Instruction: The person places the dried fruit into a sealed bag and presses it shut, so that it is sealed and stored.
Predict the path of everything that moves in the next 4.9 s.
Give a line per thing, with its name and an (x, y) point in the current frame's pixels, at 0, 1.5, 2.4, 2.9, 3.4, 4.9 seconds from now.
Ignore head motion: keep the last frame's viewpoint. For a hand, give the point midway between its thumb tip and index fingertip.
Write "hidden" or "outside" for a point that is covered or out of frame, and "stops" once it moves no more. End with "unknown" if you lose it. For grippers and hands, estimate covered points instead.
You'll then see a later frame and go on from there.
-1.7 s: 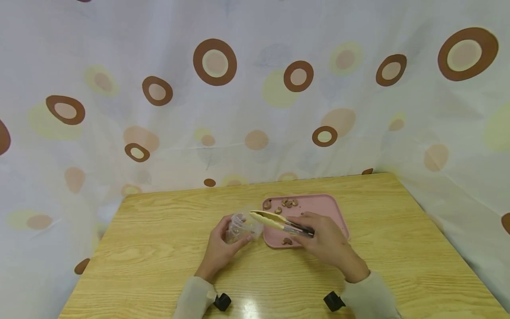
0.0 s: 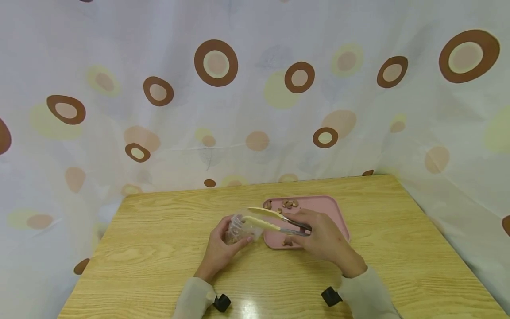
yellow-tipped metal tongs: (277, 222) (307, 230) (309, 237) (310, 238) (313, 238) (318, 236)
brown cashew: (287, 243) (287, 243) (287, 243) hidden hidden (296, 233)
right hand: (290, 224) (317, 232) (319, 237) (318, 240) (323, 239) (327, 238)

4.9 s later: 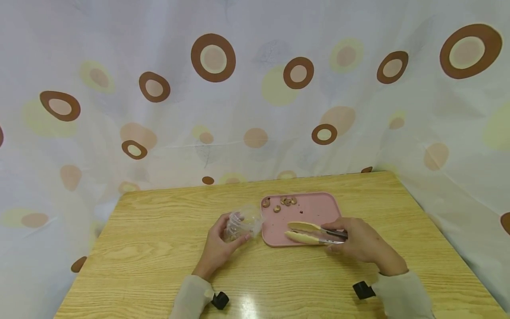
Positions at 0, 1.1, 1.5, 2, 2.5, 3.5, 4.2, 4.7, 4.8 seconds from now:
yellow-tipped metal tongs: (317, 234) (314, 232) (305, 228) (290, 222) (281, 216) (271, 216) (278, 214) (296, 209) (296, 209)
brown cashew: (295, 230) hidden hidden hidden hidden (247, 215) hidden hidden hidden
right hand: (326, 235) (321, 233) (315, 229) (301, 223) (292, 216) (284, 214) (291, 213) (308, 211) (308, 211)

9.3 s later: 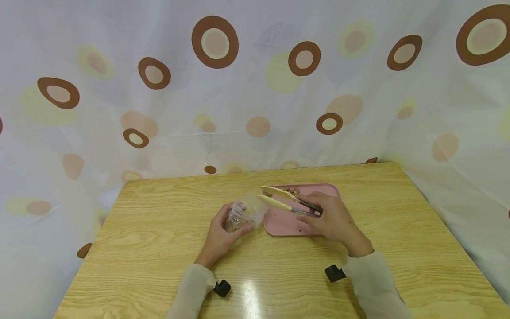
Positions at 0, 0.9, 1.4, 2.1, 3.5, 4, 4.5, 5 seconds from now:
yellow-tipped metal tongs: (291, 202) (280, 208) (278, 209) (284, 202) (303, 195) (309, 195) (310, 195) (312, 198)
right hand: (301, 205) (291, 210) (289, 211) (294, 205) (312, 197) (318, 197) (320, 199) (322, 201)

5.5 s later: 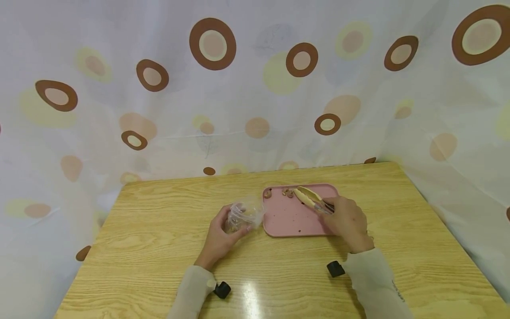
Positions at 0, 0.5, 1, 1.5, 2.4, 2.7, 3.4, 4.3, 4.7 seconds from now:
yellow-tipped metal tongs: (315, 200) (314, 199) (309, 198) (304, 204) (295, 207) (293, 208) (277, 212) (277, 213) (294, 203)
brown cashew: (298, 191) (297, 189) hidden hidden hidden hidden (250, 204) hidden hidden
right hand: (325, 205) (325, 203) (320, 202) (313, 207) (305, 211) (302, 212) (289, 215) (290, 215) (304, 207)

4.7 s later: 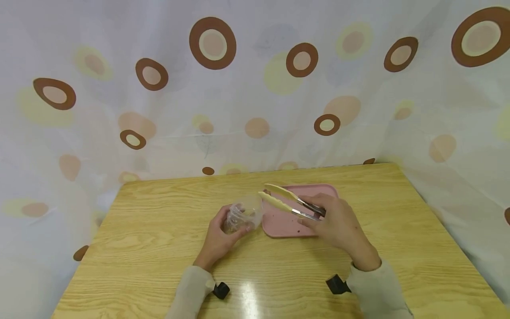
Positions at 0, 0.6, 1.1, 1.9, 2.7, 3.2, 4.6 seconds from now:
yellow-tipped metal tongs: (293, 203) (301, 199) (304, 197) stops
right hand: (303, 208) (310, 203) (313, 201) stops

